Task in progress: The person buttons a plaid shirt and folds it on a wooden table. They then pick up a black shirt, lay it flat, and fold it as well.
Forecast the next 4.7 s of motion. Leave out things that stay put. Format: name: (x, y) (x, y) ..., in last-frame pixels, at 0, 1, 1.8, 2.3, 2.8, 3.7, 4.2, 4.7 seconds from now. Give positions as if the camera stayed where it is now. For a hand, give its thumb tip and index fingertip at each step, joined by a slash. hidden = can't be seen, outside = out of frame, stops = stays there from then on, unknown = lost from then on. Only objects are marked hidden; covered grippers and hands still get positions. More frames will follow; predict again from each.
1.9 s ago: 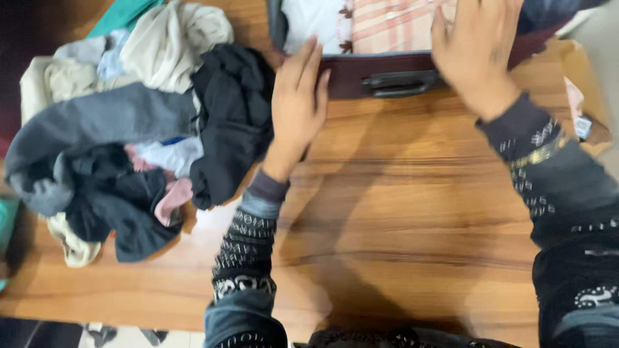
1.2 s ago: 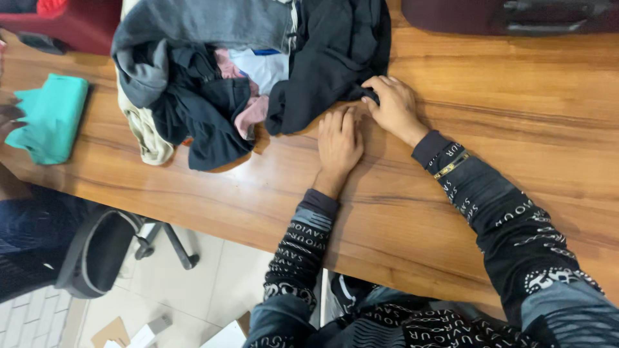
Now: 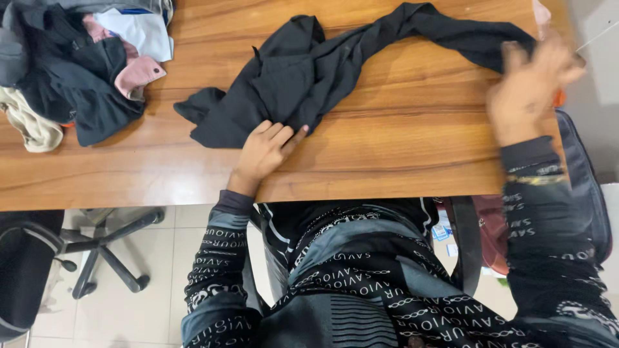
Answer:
black drawstring trousers: (309, 77) (331, 81) (384, 46) (395, 63) (380, 99) (439, 79) (481, 78) (461, 77)
left hand: (292, 142)/(305, 125) (270, 129)/(227, 113) (182, 126)/(174, 102) (233, 107)/(217, 87) (343, 108)/(332, 86) (391, 106)/(387, 80) (322, 61)/(318, 52) (285, 5)/(270, 4)
right hand: (511, 78)/(505, 56) (356, 114)/(365, 107) unknown

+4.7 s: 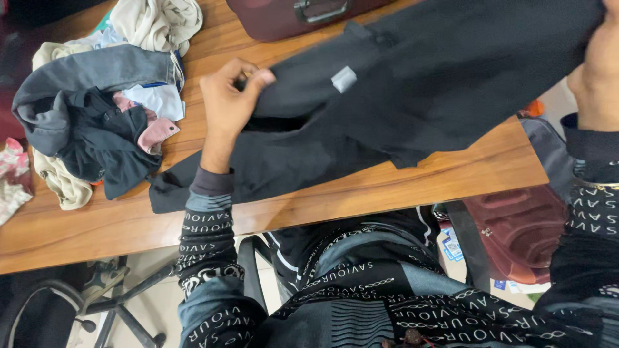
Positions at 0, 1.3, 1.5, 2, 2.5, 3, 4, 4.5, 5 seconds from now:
black drawstring trousers: (397, 102) (366, 124) (354, 134) (273, 26) (365, 131) (337, 40) (352, 108) (351, 110) (349, 114)
left hand: (265, 72)/(254, 74) (229, 115)/(225, 96) (239, 145)/(241, 129) (210, 120)/(216, 99) (223, 206)/(256, 201) (185, 88)/(165, 26) (261, 188)/(245, 160) stops
right hand: (575, 4)/outside (522, 89)/(530, 63) (530, 122)/(516, 107) (482, 135)/(468, 124) (501, 177)/(485, 180) (514, 82)/(508, 62) (461, 137)/(478, 132) (481, 152)/(486, 132) (476, 155)/(471, 138)

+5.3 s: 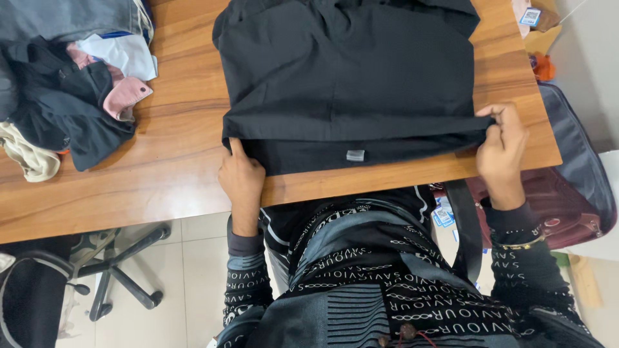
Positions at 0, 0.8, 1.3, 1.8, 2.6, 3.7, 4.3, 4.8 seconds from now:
black drawstring trousers: (350, 77) (353, 74) (355, 80) (358, 64) (345, 68) (347, 62) (353, 59) (352, 56)
left hand: (248, 161)/(228, 128) (237, 157)/(232, 151) (245, 146)/(237, 150) (244, 111)/(239, 111) (260, 108)/(251, 114) (294, 73)/(297, 87) (331, 77)/(336, 65) (317, 88)/(316, 76)
right hand: (495, 126)/(483, 116) (512, 143)/(513, 122) (511, 114)/(496, 108) (483, 50)/(489, 52) (449, 71)/(459, 59) (340, 105)/(350, 95) (363, 76)/(360, 78) (363, 66)/(363, 61)

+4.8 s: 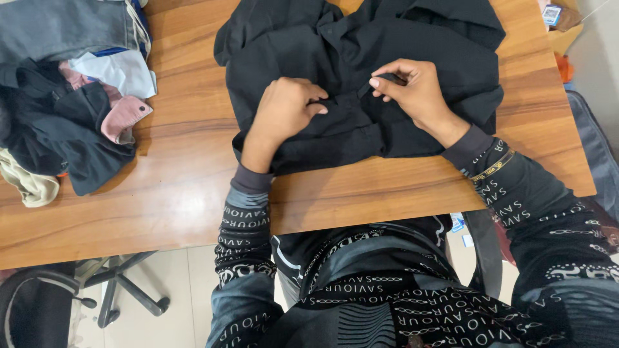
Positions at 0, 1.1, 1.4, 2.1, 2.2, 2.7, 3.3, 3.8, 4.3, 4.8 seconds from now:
left hand: (326, 107)/(325, 95) (331, 102)/(340, 102) (323, 90)/(323, 113) (321, 100)/(327, 103) (319, 104)/(329, 94) (317, 105)/(326, 100) (338, 88)/(338, 102) (346, 102)/(347, 103) (344, 98)/(343, 95) (345, 93)/(346, 99)
right hand: (374, 82)/(374, 77) (347, 121)/(339, 114) (351, 103)/(349, 98) (358, 90)/(358, 86) (358, 90)/(358, 86) (360, 92)/(359, 88) (358, 97)/(356, 93) (359, 89)/(357, 84) (352, 101)/(343, 82) (351, 105)/(349, 96)

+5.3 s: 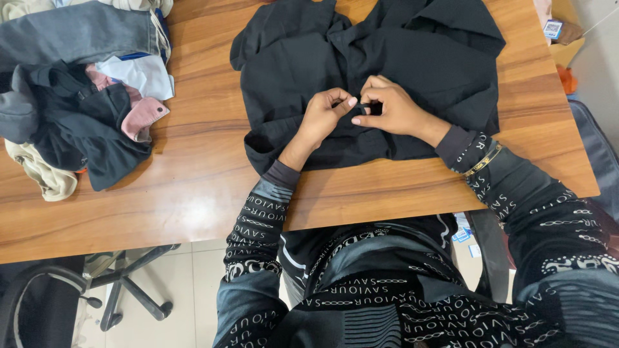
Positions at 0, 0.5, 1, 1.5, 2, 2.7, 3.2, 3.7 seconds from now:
left hand: (355, 98)/(354, 103) (354, 96)/(354, 109) (349, 96)/(351, 107) (346, 103)/(352, 108) (347, 96)/(350, 105) (332, 102)/(324, 103) (338, 103)/(333, 106) (349, 99)/(358, 102)
right hand: (356, 123)/(368, 111) (365, 100)/(363, 101) (360, 114)/(351, 102) (366, 116)/(359, 110) (370, 95)/(371, 94) (387, 85)/(395, 87) (381, 73)/(391, 78) (374, 91)/(378, 96)

